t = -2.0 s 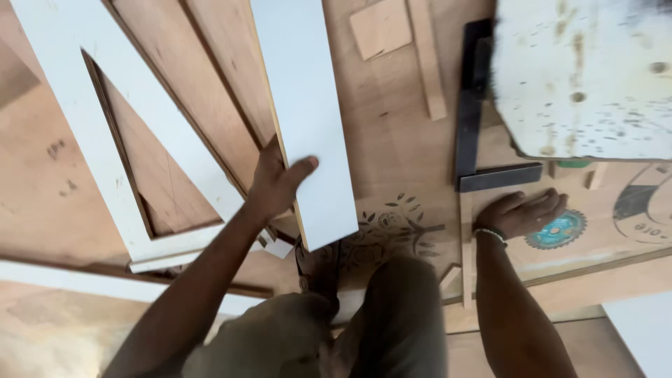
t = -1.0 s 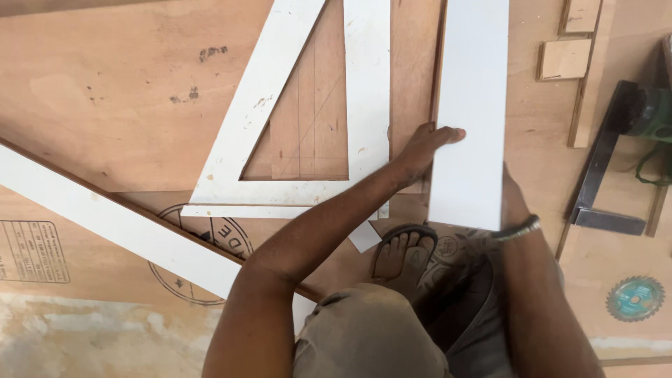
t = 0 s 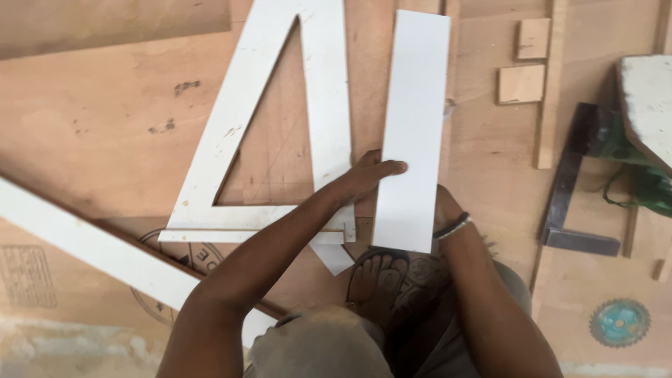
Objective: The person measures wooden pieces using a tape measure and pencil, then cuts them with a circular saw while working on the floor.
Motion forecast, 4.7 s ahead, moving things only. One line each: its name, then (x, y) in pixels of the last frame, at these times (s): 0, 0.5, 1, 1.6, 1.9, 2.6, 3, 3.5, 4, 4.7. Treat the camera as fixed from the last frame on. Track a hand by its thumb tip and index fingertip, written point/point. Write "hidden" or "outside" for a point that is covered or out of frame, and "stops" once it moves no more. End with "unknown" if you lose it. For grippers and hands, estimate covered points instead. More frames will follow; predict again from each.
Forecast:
white-laminated plywood strip: (414, 131) (423, 132) (432, 133) (427, 125) (426, 119) (386, 121) (423, 117) (426, 116) (428, 153) (431, 176)
blue and white tape measure: hidden hidden hidden (461, 196) (458, 192) (444, 206) (462, 202) (461, 194) (462, 216) (458, 215)

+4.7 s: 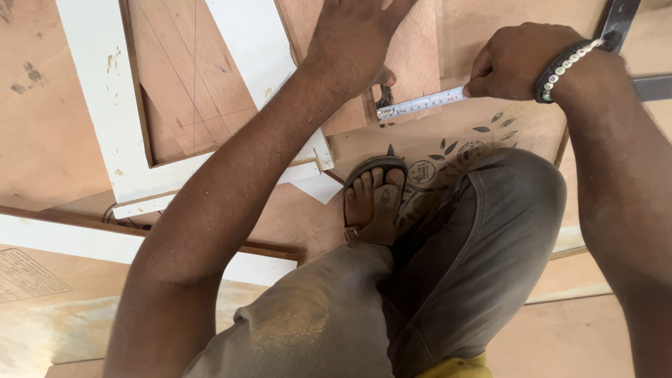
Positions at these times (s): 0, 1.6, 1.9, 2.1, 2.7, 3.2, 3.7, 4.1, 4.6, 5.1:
white-laminated plywood strip: (414, 44) outside outside outside outside outside outside outside outside outside
blue and white tape measure: (458, 94) hidden hidden hidden outside (496, 64) (518, 53) stops
left hand: (389, 81)/outside (435, 93)/outside (433, 93)/outside (433, 93)/outside (434, 93)/outside (435, 35)/outside (394, 44)/outside stops

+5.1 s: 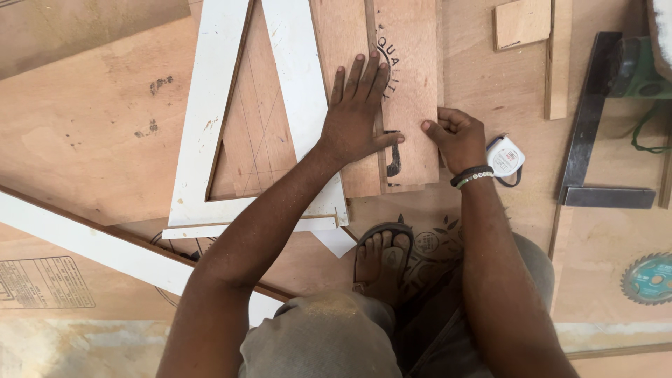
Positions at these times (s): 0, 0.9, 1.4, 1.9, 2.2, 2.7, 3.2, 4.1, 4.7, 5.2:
white-laminated plywood strip: (410, 65) (410, 65) (411, 62) (413, 63) (411, 60) (417, 84) stops
large white triangular set square: (298, 68) (298, 68) (303, 78) (311, 74) (311, 68) (310, 74) (372, 67) (395, 72) (402, 101) (401, 100)
left hand: (404, 140)/(382, 64) (355, 105)/(299, 57) (347, 124)/(277, 80) (349, 108)/(280, 56) (346, 105)/(281, 56) (363, 121)/(278, 64) (381, 93)/(352, 82) (401, 98)/(375, 90) (401, 85)/(367, 84) (402, 87)/(368, 80)
right hand: (424, 123)/(429, 112) (424, 122)/(430, 111) (423, 125)/(432, 112) (421, 130)/(432, 110) (420, 131)/(438, 106) (336, 194)/(349, 174) (401, 179)/(393, 196) (409, 187)/(399, 201) (425, 192)/(413, 200) (425, 190)/(419, 192)

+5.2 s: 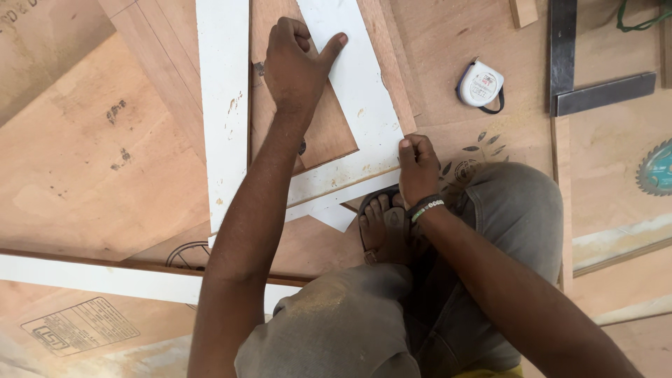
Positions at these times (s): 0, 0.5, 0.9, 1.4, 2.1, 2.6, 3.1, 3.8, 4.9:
large white triangular set square: (350, 55) (348, 53) (331, 18) (332, 17) (333, 16) (346, 42) (338, 9) outside (335, 26)
left hand: (346, 40)/(308, 43) (341, 41)/(305, 42) (241, 32)/(188, 11) (254, 36)/(192, 12) (257, 25)/(191, 4) outside outside outside unknown

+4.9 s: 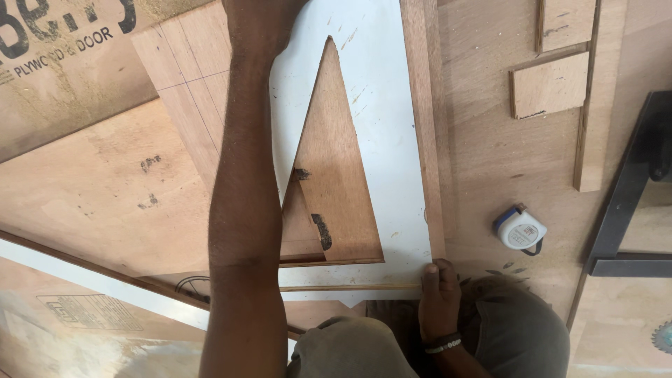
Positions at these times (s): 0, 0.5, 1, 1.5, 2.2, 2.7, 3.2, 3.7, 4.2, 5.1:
large white triangular set square: (383, 121) (384, 120) (382, 125) (383, 123) (383, 125) (383, 126) (384, 121) (394, 96) (394, 82) (401, 100)
right hand: (432, 266)/(423, 264) (432, 266)/(423, 264) (479, 190)/(484, 183) (412, 18)/(420, 15) (411, 22)/(422, 16) (410, 20)/(421, 14) (392, 41)/(427, 18) (459, 40)/outside (556, 88)/(591, 51) (563, 89)/(603, 49)

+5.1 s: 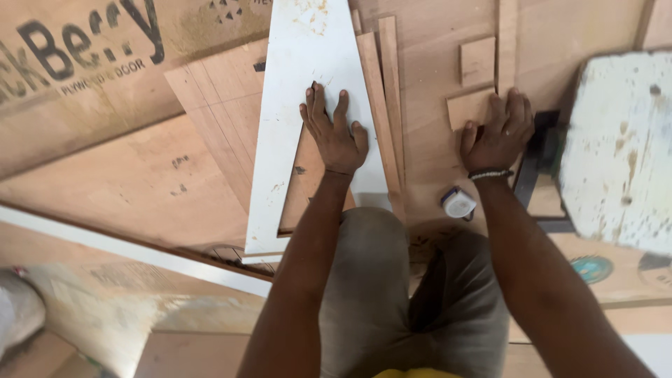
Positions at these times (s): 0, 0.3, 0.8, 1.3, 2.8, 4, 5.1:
large white triangular set square: (365, 126) (370, 171) (367, 167) (362, 172) (356, 146) (351, 130) (351, 129)
left hand: (354, 124)/(343, 93) (353, 126)/(341, 98) (355, 120)/(340, 96) (350, 126)/(334, 104) (335, 91)/(256, 75) (325, 82)/(259, 68) (325, 81)/(259, 66)
right hand: (473, 119)/(497, 93) (454, 184)/(467, 171) (393, 225)/(399, 221) (397, 227)/(407, 216) (399, 188)/(411, 174) unknown

